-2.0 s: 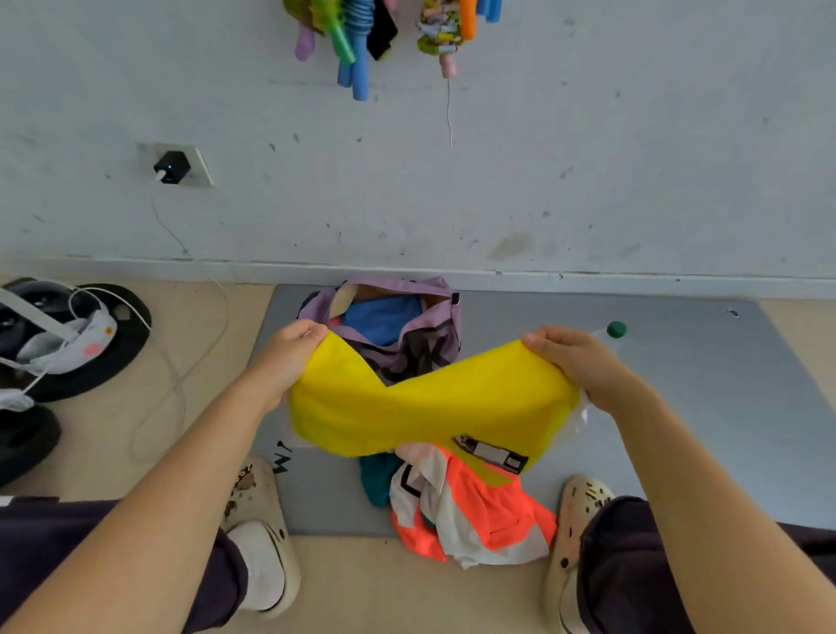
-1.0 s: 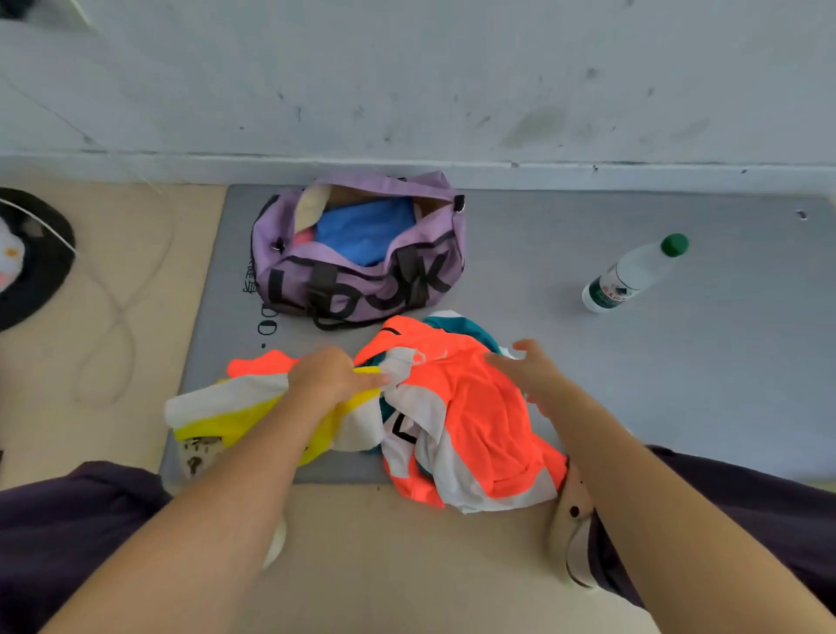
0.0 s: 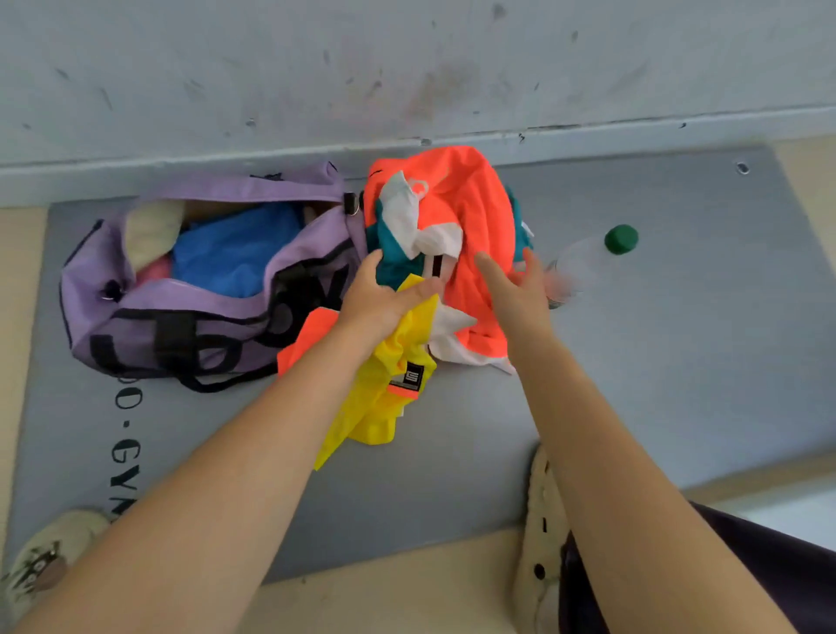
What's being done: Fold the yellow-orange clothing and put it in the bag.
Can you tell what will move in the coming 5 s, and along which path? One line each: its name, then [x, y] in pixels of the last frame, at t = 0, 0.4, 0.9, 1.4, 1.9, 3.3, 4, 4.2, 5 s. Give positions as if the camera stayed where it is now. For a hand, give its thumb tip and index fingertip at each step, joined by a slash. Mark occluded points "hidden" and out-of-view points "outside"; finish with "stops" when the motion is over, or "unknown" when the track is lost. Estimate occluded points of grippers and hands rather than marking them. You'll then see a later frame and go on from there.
yellow and orange zip shirt: [379, 379] [344, 419] [297, 458] [286, 494] [334, 466] [353, 512] [355, 503] [356, 504] [361, 513]
left hand: [440, 280]/[399, 255] [352, 313]/[361, 321] [191, 493]/[168, 497] [92, 376]/[29, 443] [265, 541]/[241, 551] [274, 468]/[246, 484] [242, 457]/[239, 458] [331, 472]/[324, 424] [290, 436]/[261, 442]
right hand: [477, 254]/[513, 247] [349, 356]/[372, 379] [444, 336]/[433, 341] [424, 299]/[463, 330] [416, 426]/[464, 451] [399, 422]/[422, 429] [417, 412]/[433, 425] [415, 432]/[437, 427] [394, 417]/[407, 396]

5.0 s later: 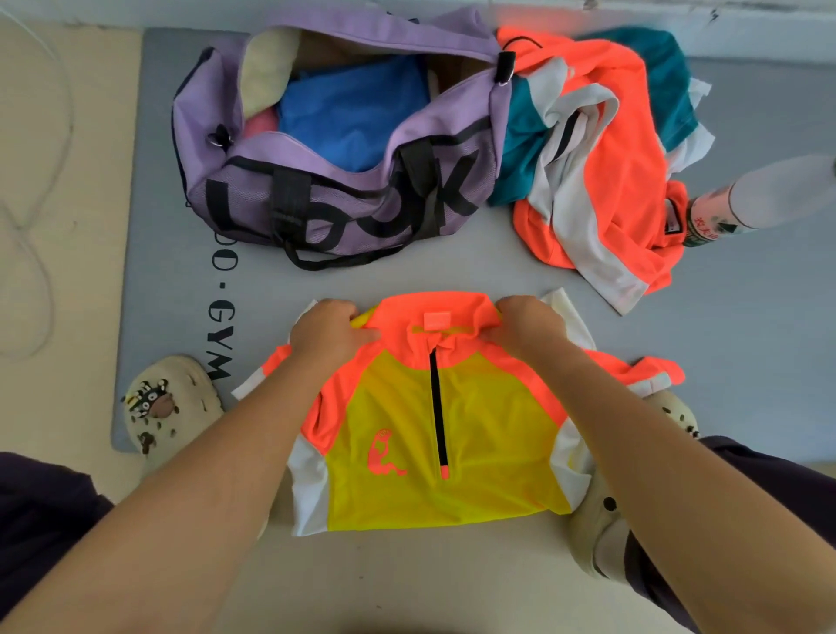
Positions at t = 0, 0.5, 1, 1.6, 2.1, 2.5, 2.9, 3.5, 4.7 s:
yellow and orange zip shirt: [440, 416] [410, 329] [401, 322] [414, 330] [416, 332] [413, 330] [412, 338] [412, 330] [416, 330]
purple duffel bag: [342, 137] [341, 109] [333, 116] stops
left hand: [379, 329]/[350, 329] [350, 234]/[333, 233] [343, 255]/[318, 215] [436, 391]/[421, 343] [392, 404]/[384, 360] [278, 407]/[269, 427] [268, 421]/[259, 427] [280, 295]/[237, 261] [293, 321]/[289, 315]
right hand: [485, 331]/[500, 314] [468, 225]/[471, 219] [487, 253]/[499, 219] [571, 415]/[581, 425] [577, 380]/[582, 395] [415, 408]/[430, 348] [426, 402]/[441, 350] [355, 360]/[368, 301] [374, 335]/[394, 346]

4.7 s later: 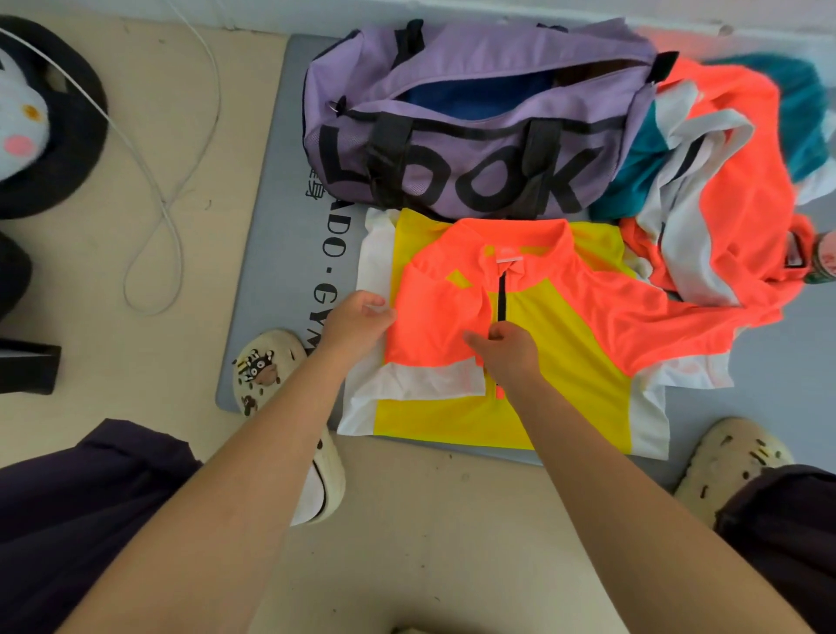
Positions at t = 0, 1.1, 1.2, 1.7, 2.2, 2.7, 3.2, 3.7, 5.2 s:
left hand: [393, 311]/[388, 305] [402, 268]/[401, 264] [403, 265]/[398, 265] [409, 286]/[396, 297] [429, 302]/[417, 275] [523, 335]/[519, 300] [549, 344]/[540, 307] [592, 307]/[609, 341] [539, 348]/[533, 339]
right hand: [466, 333]/[487, 346] [520, 305]/[528, 324] [504, 311]/[517, 325] [492, 311]/[507, 321] [488, 346]/[508, 354] [622, 291]/[638, 267] [707, 326]/[705, 320] [617, 324]/[616, 340] [648, 345]/[681, 344]

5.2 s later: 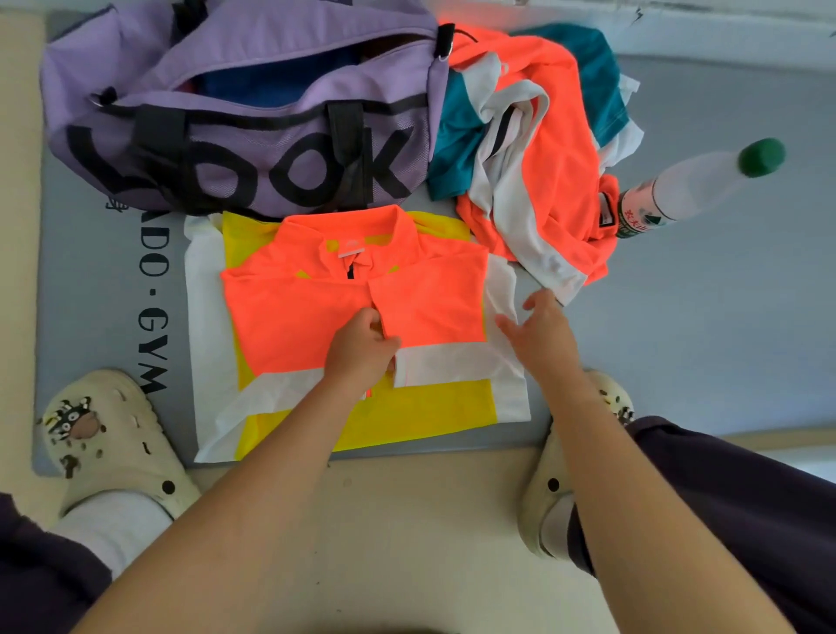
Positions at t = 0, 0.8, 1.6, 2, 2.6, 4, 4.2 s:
yellow and orange zip shirt: [355, 333] [358, 340] [338, 333] [341, 335] [345, 345] [351, 352] [378, 380]
left hand: [399, 338]/[390, 330] [414, 374]/[407, 350] [435, 360]/[433, 370] [439, 359]/[438, 362] [333, 349]/[341, 357] [310, 419]/[287, 422] [328, 312]/[316, 320]
right hand: [498, 317]/[527, 311] [493, 389]/[505, 396] [450, 270]/[477, 295] [470, 281]/[479, 281] [344, 255]/[365, 261] [405, 333]/[417, 343] [411, 349]/[416, 343]

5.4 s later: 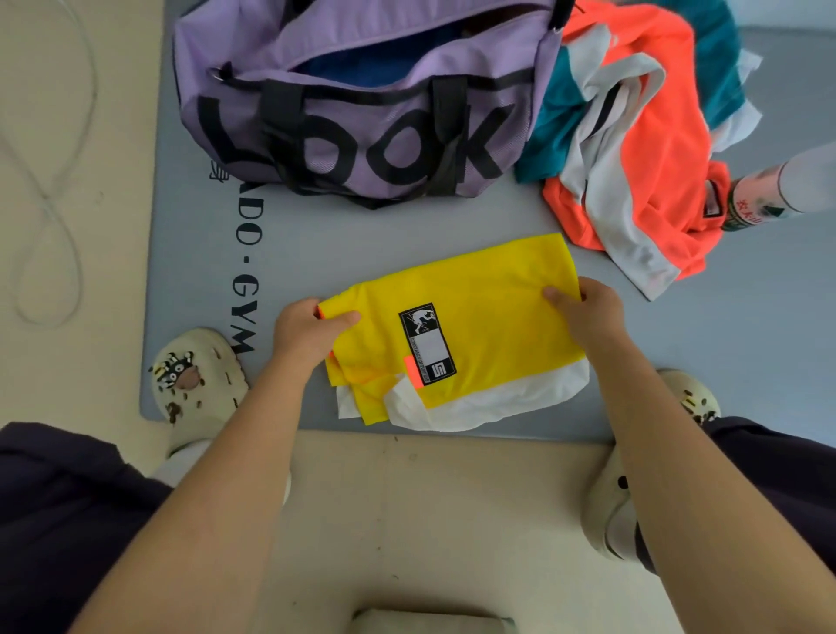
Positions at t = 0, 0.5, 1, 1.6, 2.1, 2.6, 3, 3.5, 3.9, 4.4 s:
yellow and orange zip shirt: [460, 333] [449, 324] [446, 322] [444, 323] [439, 328] [439, 333] [427, 343] [452, 363] [458, 363] [465, 340]
left hand: [355, 308]/[337, 325] [355, 319]/[351, 328] [347, 314]/[337, 325] [347, 353]/[329, 372] [350, 371]/[333, 383] [399, 320]/[365, 283] [398, 316]/[375, 273] [404, 310]/[387, 259] [409, 345]/[383, 383] [444, 321]/[434, 319]
right hand: [548, 289]/[559, 305] [539, 318]/[563, 335] [530, 339]/[542, 349] [533, 341]/[542, 346] [527, 374]/[539, 383] [524, 353]/[538, 376] [508, 300]/[529, 304] [507, 359]/[528, 385] [508, 362]/[534, 380] [519, 334]/[545, 357]

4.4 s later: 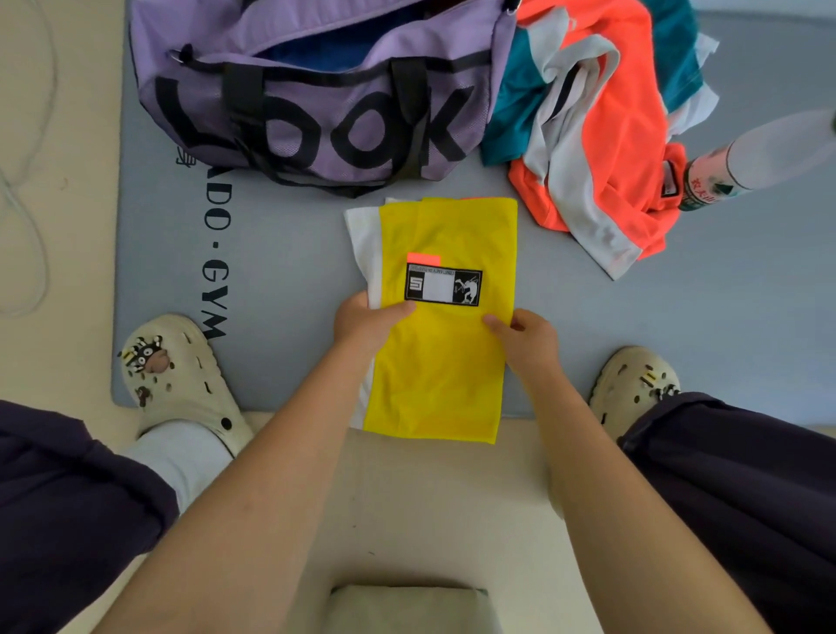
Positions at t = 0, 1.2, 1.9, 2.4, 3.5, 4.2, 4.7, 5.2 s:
yellow and orange zip shirt: [434, 320] [421, 287] [413, 302] [407, 308] outside outside stops
purple duffel bag: [317, 89] [317, 89] [317, 89] [317, 89] [317, 89] [312, 68] [290, 33] [285, 6]
left hand: [413, 302]/[403, 300] [375, 277]/[375, 264] [365, 255]/[358, 246] [376, 299]/[365, 301] [285, 33]/[275, 24] [289, 75]/[243, 71] [271, 33]/[241, 105] outside
right hand: [486, 314]/[511, 335] [496, 285]/[499, 261] [487, 240]/[488, 240] [466, 298]/[469, 303] [393, 3]/[407, 19] [394, 66]/[439, 97] [413, 48]/[446, 62] outside

